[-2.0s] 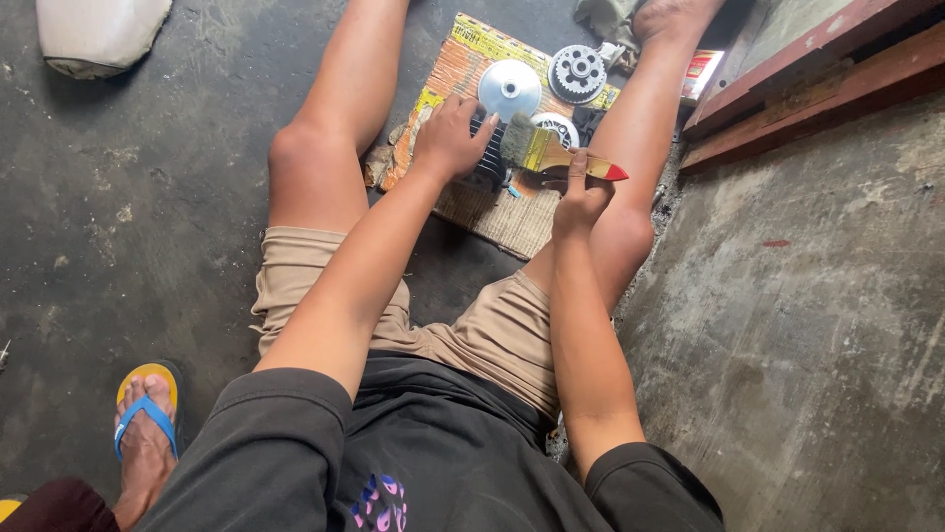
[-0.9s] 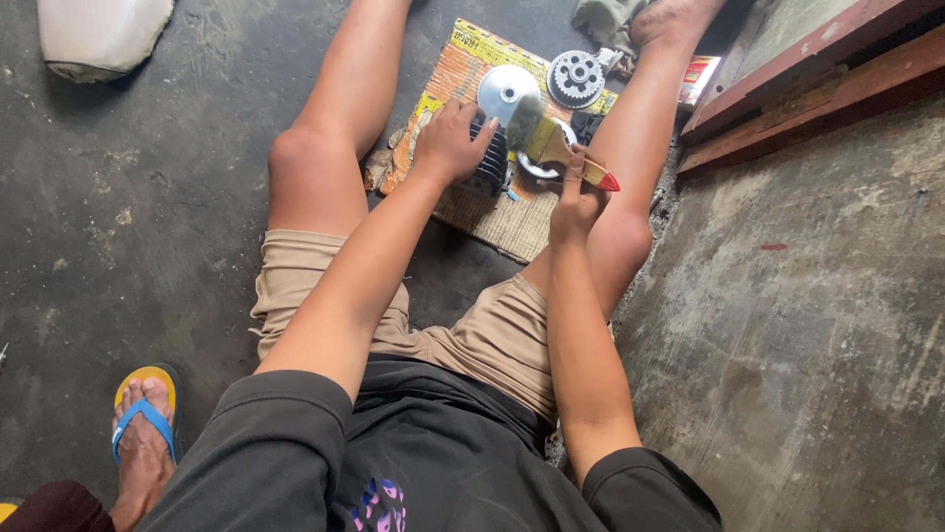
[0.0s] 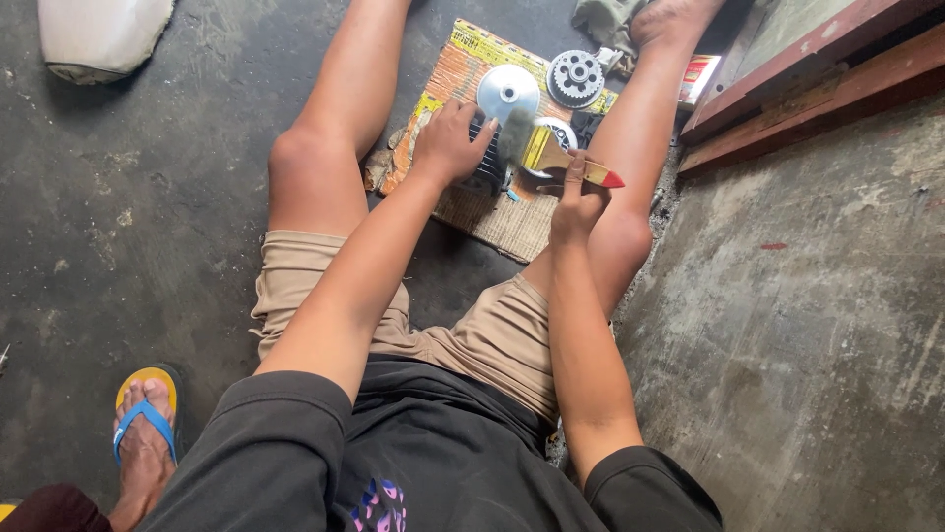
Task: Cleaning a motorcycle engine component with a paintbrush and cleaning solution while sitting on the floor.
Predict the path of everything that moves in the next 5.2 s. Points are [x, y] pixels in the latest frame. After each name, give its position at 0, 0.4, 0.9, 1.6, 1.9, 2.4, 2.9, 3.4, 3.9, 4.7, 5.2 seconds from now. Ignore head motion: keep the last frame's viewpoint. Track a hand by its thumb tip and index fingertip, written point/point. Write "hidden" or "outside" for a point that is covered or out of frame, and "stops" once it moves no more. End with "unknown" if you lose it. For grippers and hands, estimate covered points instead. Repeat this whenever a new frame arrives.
right hand: [580, 156]/[570, 152] [580, 156]/[568, 152] [579, 154]/[569, 145] [558, 155]/[555, 145] [572, 152]/[570, 138] [555, 152]/[554, 142] [576, 155]/[565, 150] [571, 161]/[561, 155] stops

